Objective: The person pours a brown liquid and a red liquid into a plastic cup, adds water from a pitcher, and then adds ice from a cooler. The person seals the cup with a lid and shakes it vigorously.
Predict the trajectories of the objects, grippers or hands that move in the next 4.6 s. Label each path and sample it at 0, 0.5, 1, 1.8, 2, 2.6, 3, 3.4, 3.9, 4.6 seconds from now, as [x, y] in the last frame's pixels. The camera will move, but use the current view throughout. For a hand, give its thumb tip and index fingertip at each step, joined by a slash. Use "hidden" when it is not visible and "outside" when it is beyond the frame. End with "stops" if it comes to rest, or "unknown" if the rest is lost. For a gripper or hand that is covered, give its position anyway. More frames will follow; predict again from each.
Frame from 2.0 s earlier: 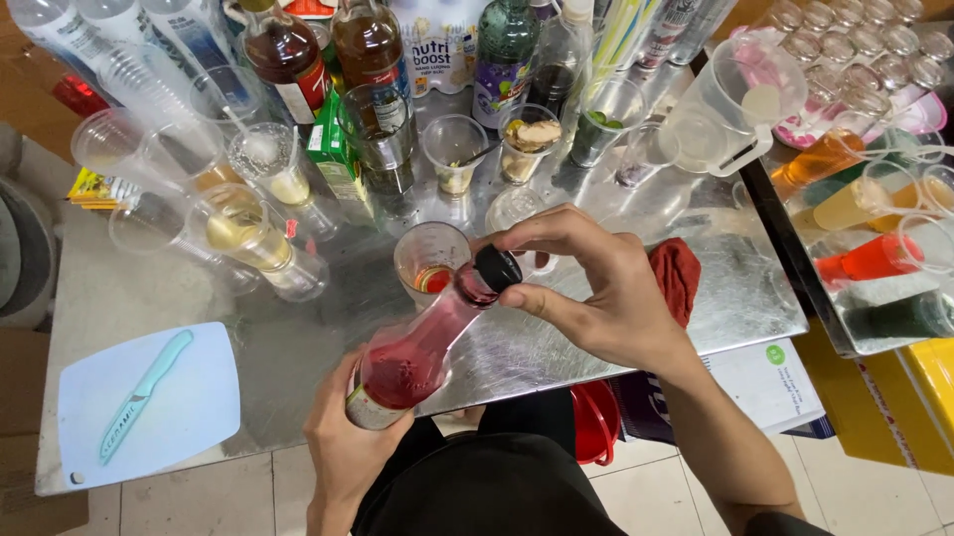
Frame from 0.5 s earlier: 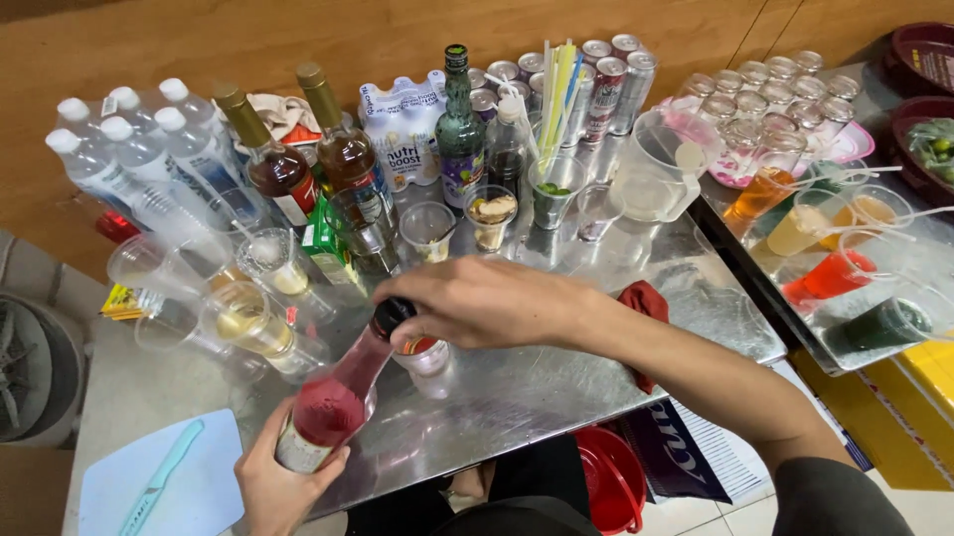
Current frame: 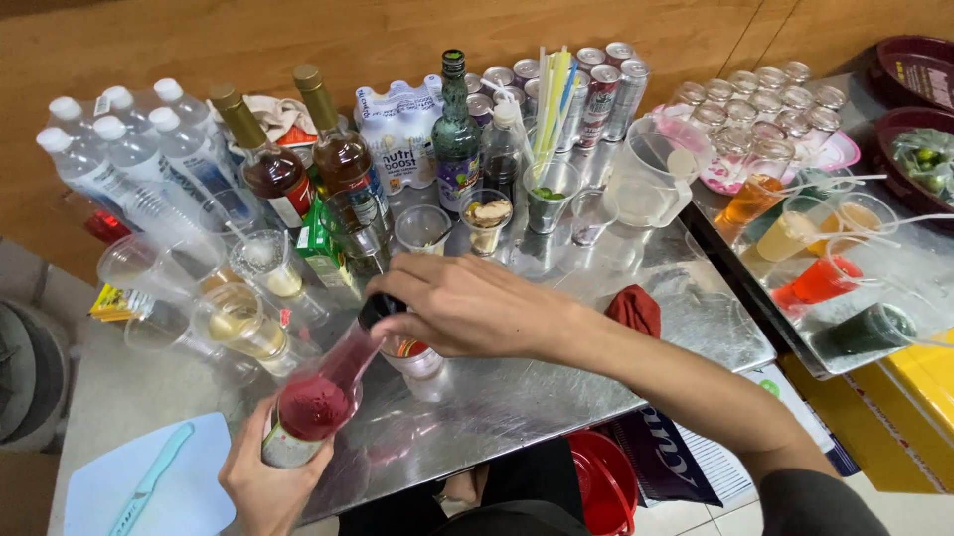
red syrup bottle: [313, 405] [304, 393] [261, 414] [342, 174] [368, 97] [396, 150] [403, 153] [405, 155] [409, 162] [409, 162]
clear plastic shaker cup: [410, 351] [410, 351] [410, 351] [410, 351] [410, 351] [410, 351] [410, 351] [410, 351] [410, 351] [417, 325]
left hand: [326, 429]/[281, 397] [338, 422]/[277, 395] [341, 419]/[274, 403] [294, 415]/[258, 397] [338, 444]/[313, 423] [337, 445]/[322, 431] [335, 446]/[322, 434] [336, 445]/[325, 434] [348, 443]/[326, 427] [462, 337]/[388, 293]
right hand: [379, 337]/[371, 291] [393, 317]/[400, 297] [373, 363]/[376, 351] unknown

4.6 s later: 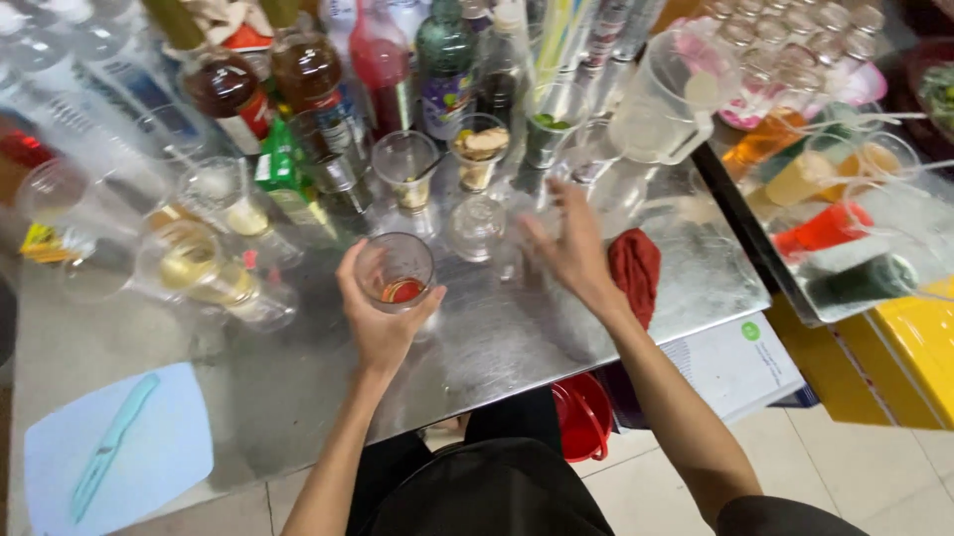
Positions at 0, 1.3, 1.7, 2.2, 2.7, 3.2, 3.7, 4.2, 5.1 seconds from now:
clear plastic shaker cup: [396, 275] [416, 268] [436, 299] [430, 319] [427, 321] [417, 305] stops
clear plastic water pitcher: [666, 101] [688, 162] [610, 222] [515, 254] [500, 255] [491, 243] [485, 244] [478, 241] [472, 240]
left hand: [446, 290]/[361, 240] [458, 287]/[389, 233] [475, 326]/[418, 262] [475, 345]/[411, 281] [470, 350]/[406, 282] [459, 333]/[393, 268] stops
right hand: [517, 219]/[547, 179] [760, 153]/[784, 194] [679, 184]/[706, 221] [548, 203]/[600, 228] [521, 207]/[588, 222] [499, 198]/[569, 214] [491, 196]/[563, 211] [485, 193]/[561, 208] [480, 199]/[556, 215]

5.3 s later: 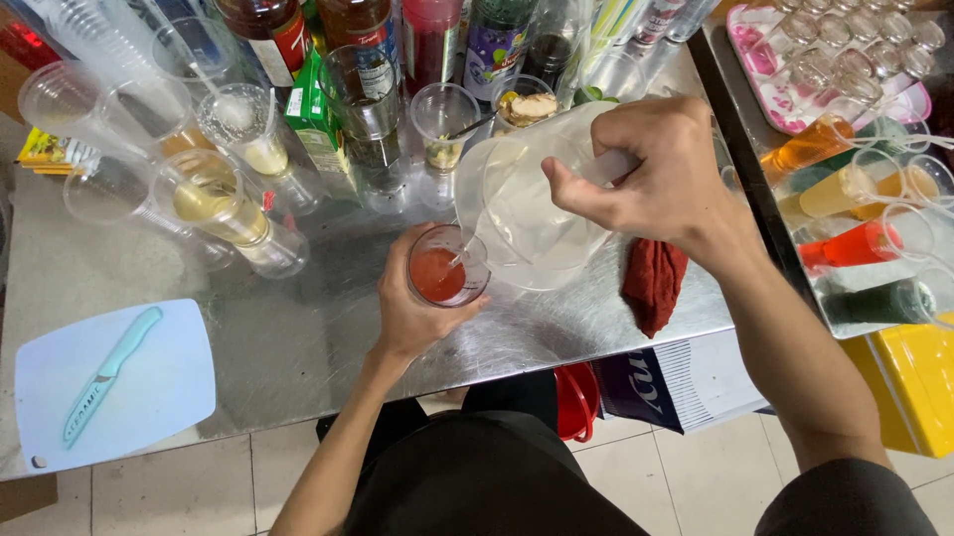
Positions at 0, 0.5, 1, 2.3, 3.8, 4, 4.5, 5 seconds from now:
clear plastic shaker cup: [447, 266] [432, 251] [441, 247] [417, 227] [409, 239] [409, 239] [416, 234] [425, 242]
clear plastic water pitcher: [534, 204] [524, 167] [539, 186] [682, 161] [706, 90] stops
clear domed shaker lid: [513, 192] [513, 192] [513, 192] [513, 192] [513, 192] [509, 191] [510, 187] [432, 215]
left hand: [490, 302]/[430, 227] [465, 269]/[426, 201] [478, 284]/[435, 200] [458, 262]/[403, 178] [434, 302]/[358, 188] [447, 290]/[357, 194] [465, 263]/[392, 186] [474, 278]/[424, 197]
right hand: [555, 157]/[633, 187] [583, 95]/[630, 151] [557, 125]/[644, 154] [796, 142]/[759, 129] [524, 202]/[557, 161] [481, 219]/[512, 153] [475, 203]/[516, 146] [416, 268]/[407, 184]

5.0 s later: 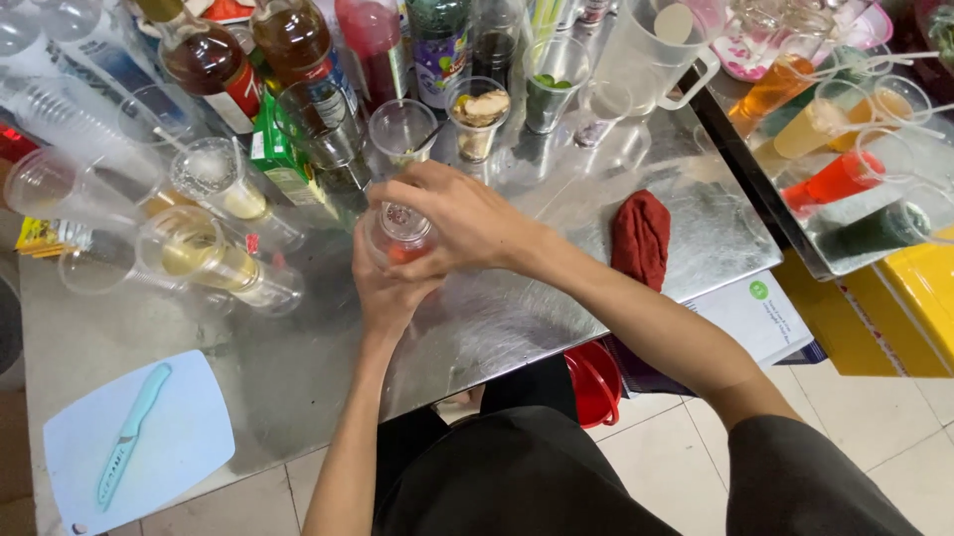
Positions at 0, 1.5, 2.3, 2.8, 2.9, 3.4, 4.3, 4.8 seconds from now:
clear plastic shaker cup: [402, 250] [410, 252] [410, 254] [410, 253] [408, 252] [402, 253] [417, 250] [306, 254]
clear domed shaker lid: [401, 223] [411, 222] [411, 223] [408, 216] [407, 216] [396, 214] [586, 193] [579, 196]
small clear shaker cap: hidden [495, 229] [461, 170] [502, 228] [503, 228] [511, 226] stops
left hand: [458, 276]/[393, 207] [461, 266]/[397, 205] [465, 264]/[395, 206] [460, 269]/[398, 212] [456, 268]/[396, 216] [448, 269]/[411, 221] [457, 285]/[407, 213] [372, 304]/[286, 195]
right hand: [395, 276]/[369, 197] [483, 237]/[474, 207] [436, 182]/[449, 146] [472, 217]/[500, 188] [430, 243]/[471, 180] [367, 263]/[372, 198] [552, 187]/[598, 144] [601, 261]/[655, 249]

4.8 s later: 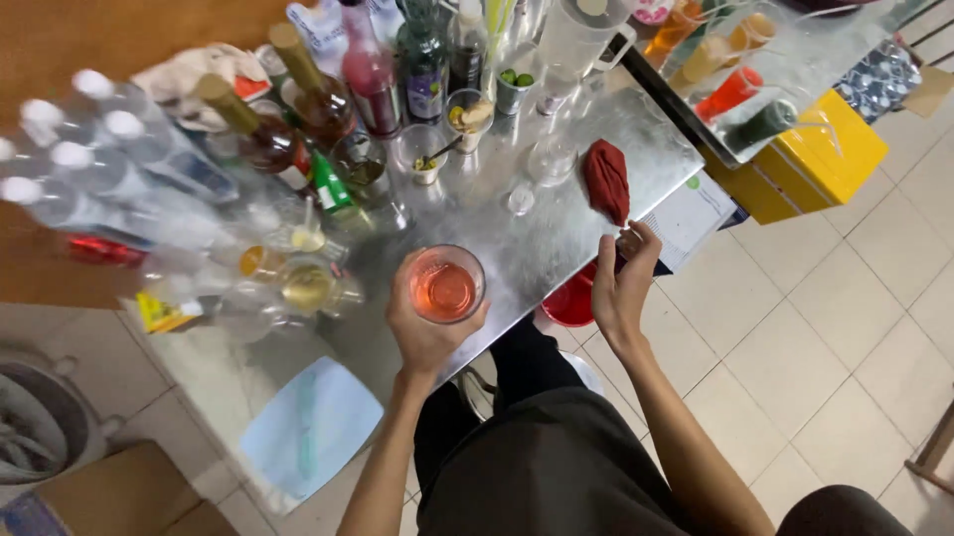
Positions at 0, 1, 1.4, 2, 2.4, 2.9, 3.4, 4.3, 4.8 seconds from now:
clear plastic shaker cup: [444, 284] [592, 326] [729, 256] [905, 208] [910, 174] [942, 122] outside outside outside
yellow cooler lid: [835, 146] [835, 146] [835, 146] [835, 146] [835, 146] [835, 146] [805, 179] [882, 145] [864, 147]
left hand: [490, 302]/[425, 254] [636, 357]/[575, 278] [765, 293]/[711, 216] [944, 230]/[884, 174] [938, 198]/[895, 142] outside/[923, 96] outside outside outside
right hand: [607, 239]/[635, 223] [770, 306]/[813, 291] [859, 317]/[886, 310] [897, 344]/[886, 344] [855, 329]/[843, 336] [843, 248]/[829, 250] [866, 197]/[852, 226] outside/[943, 166] outside/[948, 159]

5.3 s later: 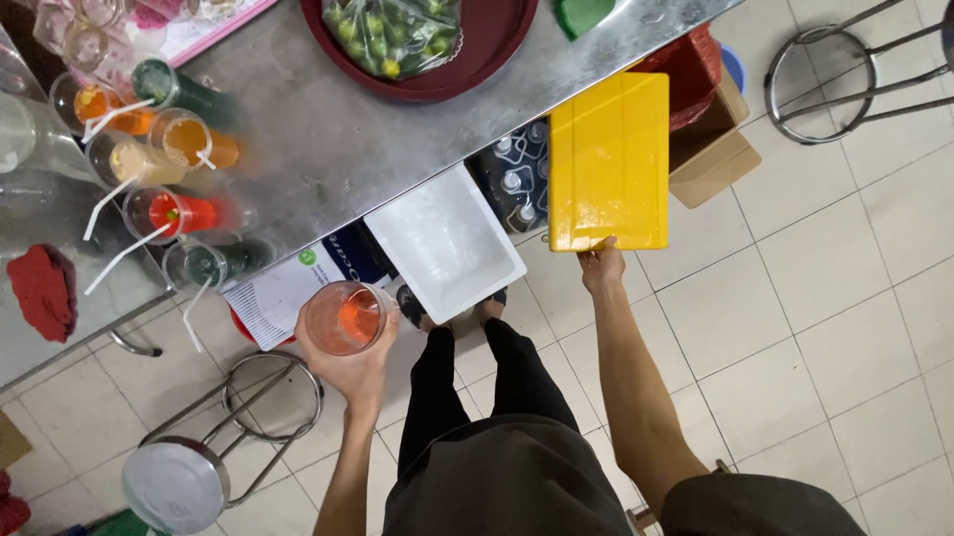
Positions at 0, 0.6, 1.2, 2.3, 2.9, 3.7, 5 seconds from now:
clear plastic shaker cup: [347, 319] [335, 296] [351, 307] [367, 300] [404, 268] [415, 252] [383, 277]
translucent plastic ice scoop cup: hidden hidden [438, 257] [429, 241] [431, 222] [435, 210] hidden
left hand: [398, 312]/[313, 299] [383, 288]/[305, 280] [385, 298]/[326, 294] [401, 295]/[345, 286] [428, 279]/[385, 245] [440, 263]/[399, 221] [417, 281]/[358, 257]
right hand: [621, 227]/[603, 233] [534, 247]/[530, 253] [429, 223]/[453, 237] [431, 259]/[433, 224] [427, 249]/[442, 178] [416, 252]/[433, 174] [587, 237]/[581, 277]

